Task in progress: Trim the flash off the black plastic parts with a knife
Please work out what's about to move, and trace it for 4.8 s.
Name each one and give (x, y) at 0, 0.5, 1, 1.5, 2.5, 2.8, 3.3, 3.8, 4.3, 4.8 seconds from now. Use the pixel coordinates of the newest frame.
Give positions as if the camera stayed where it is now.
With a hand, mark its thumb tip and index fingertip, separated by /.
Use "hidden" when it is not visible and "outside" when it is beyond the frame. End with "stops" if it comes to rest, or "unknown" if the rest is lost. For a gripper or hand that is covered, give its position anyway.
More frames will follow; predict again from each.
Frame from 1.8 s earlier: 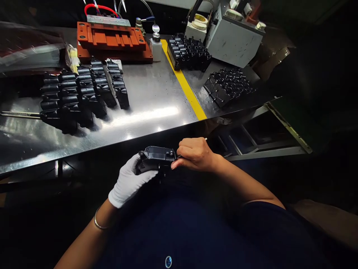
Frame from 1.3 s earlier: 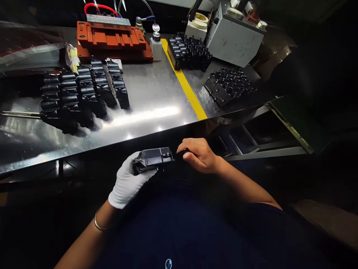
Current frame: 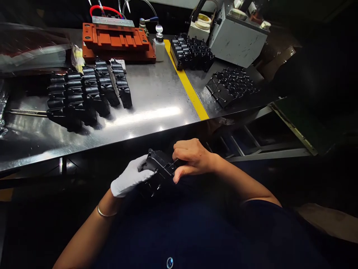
black scalloped plastic part: (159, 170) (159, 170) (156, 171) (157, 135) (143, 154) (138, 152) (140, 152) (141, 151) (140, 151) (150, 166)
thin metal trimming knife: (176, 161) (178, 159) (180, 155) (188, 145) (173, 141) (171, 149) (170, 161) (174, 166) (174, 158) (190, 139)
left hand: (157, 170)/(159, 161) (158, 169)/(161, 158) (158, 165)/(160, 157) (139, 144)/(124, 136) (145, 153)/(150, 147) (142, 150)/(149, 143) (152, 164)/(150, 146) (149, 156)/(149, 144) (147, 151)/(149, 146) (144, 153)/(152, 152)
right hand: (173, 184)/(181, 164) (173, 180)/(182, 160) (174, 167)/(179, 158) (179, 133)/(179, 135) (171, 142)/(170, 143) (172, 153)/(169, 153) (172, 162)/(167, 167) (164, 182)/(178, 169) (162, 171)/(176, 164) (176, 155)/(175, 135)

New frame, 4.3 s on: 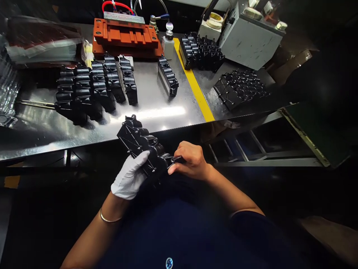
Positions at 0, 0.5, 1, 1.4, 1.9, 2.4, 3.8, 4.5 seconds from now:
black scalloped plastic part: (143, 149) (151, 165) (137, 148) (141, 150) (139, 150) (144, 151) (161, 164) (137, 150)
thin metal trimming knife: (177, 158) (195, 140) (179, 149) (175, 146) (187, 135) (174, 160) (187, 164) (168, 148)
left hand: (150, 150)/(152, 145) (147, 152)/(154, 151) (149, 156)/(147, 143) (143, 151)/(147, 139) (148, 155)/(149, 143) (151, 160)/(156, 147) (159, 161)/(163, 156) (148, 154)/(145, 153)
right hand: (164, 171)/(178, 165) (179, 156)/(179, 135) (168, 152)/(168, 141) (167, 146)/(167, 147) (182, 139)/(181, 141) (166, 173)/(179, 164) (189, 177)/(196, 179) (166, 148)/(163, 153)

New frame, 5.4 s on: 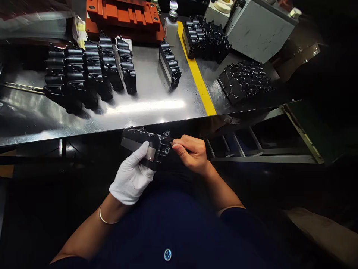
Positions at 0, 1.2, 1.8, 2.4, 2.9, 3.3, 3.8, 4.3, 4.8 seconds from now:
black scalloped plastic part: (144, 146) (132, 144) (108, 142) (125, 144) (124, 144) (124, 144) (124, 144) (142, 146) (154, 152)
thin metal trimming knife: (175, 144) (172, 147) (169, 149) (183, 144) (184, 146) (184, 146) (183, 145) (192, 145) (200, 144)
left hand: (146, 147)/(148, 138) (144, 144)/(140, 141) (150, 151)/(138, 139) (153, 146)/(148, 142) (153, 145)/(151, 143) (154, 145)/(152, 145) (154, 144)/(152, 145) (158, 150)/(159, 144) (161, 152)/(165, 153)
right hand: (173, 146)/(169, 148) (173, 149)/(168, 154) (169, 149)/(167, 157) (175, 142)/(171, 145) (172, 144)/(173, 149) (173, 143)/(173, 148) (172, 143)/(173, 148) (179, 175)/(184, 157) (174, 175)/(192, 158)

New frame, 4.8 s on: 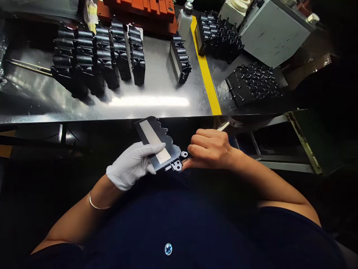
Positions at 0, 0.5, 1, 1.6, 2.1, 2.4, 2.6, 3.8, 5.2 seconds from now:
black scalloped plastic part: (158, 144) (157, 144) (166, 150) (160, 155) (165, 166) (158, 159) (152, 158) (156, 159) (159, 157)
thin metal trimming knife: (206, 140) (204, 139) (202, 149) (190, 136) (184, 147) (178, 137) (168, 146) (169, 152) (174, 149)
left hand: (165, 145)/(169, 146) (163, 144)/(165, 149) (161, 141)/(167, 150) (156, 136)/(151, 146) (168, 149)/(157, 159) (156, 142)/(149, 152) (149, 142)/(142, 152) (153, 142)/(146, 152) (155, 140)/(145, 154)
right hand: (177, 169)/(196, 154) (176, 166)/(196, 155) (177, 173)/(172, 148) (178, 138)/(172, 136) (171, 144)/(170, 146) (178, 134)/(172, 142) (168, 145)/(166, 154) (169, 152)/(168, 158) (166, 162)/(175, 154)

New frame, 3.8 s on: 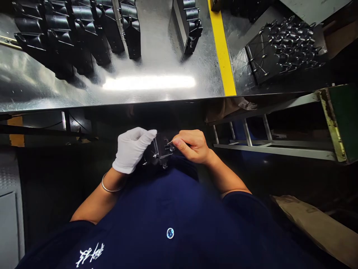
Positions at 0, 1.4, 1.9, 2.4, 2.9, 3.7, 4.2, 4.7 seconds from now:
black scalloped plastic part: (159, 149) (163, 148) (162, 148) (158, 143) (158, 141) (159, 142) (162, 145) (161, 144)
thin metal trimming knife: (173, 141) (179, 139) (178, 142) (175, 132) (176, 130) (176, 140) (176, 143) (176, 150)
left hand: (155, 131)/(147, 142) (157, 129)/(146, 145) (157, 128)/(144, 145) (153, 120)/(151, 136) (152, 118)/(151, 135) (153, 118)/(154, 136) (154, 123)/(147, 142) (150, 122)/(143, 142)
right hand: (173, 142)/(172, 149) (170, 154)/(180, 144) (170, 151)/(184, 147) (179, 134)/(175, 138) (177, 132)/(174, 135) (176, 140)/(175, 146) (176, 148)/(188, 158) (167, 165)/(183, 155)

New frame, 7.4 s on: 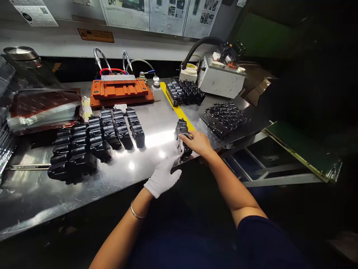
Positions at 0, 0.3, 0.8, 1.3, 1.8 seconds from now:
black scalloped plastic part: (183, 139) (175, 149) (149, 175) (146, 190) (143, 206)
thin metal trimming knife: (191, 136) (188, 142) (173, 173) (173, 185) (169, 187)
left hand: (179, 171)/(183, 158) (170, 165)/(166, 153) (150, 175)/(153, 169) unknown
right hand: (179, 136)/(186, 137) (178, 147)/(184, 148) (162, 182)/(161, 173) (163, 190)/(163, 190) (158, 188)/(161, 193)

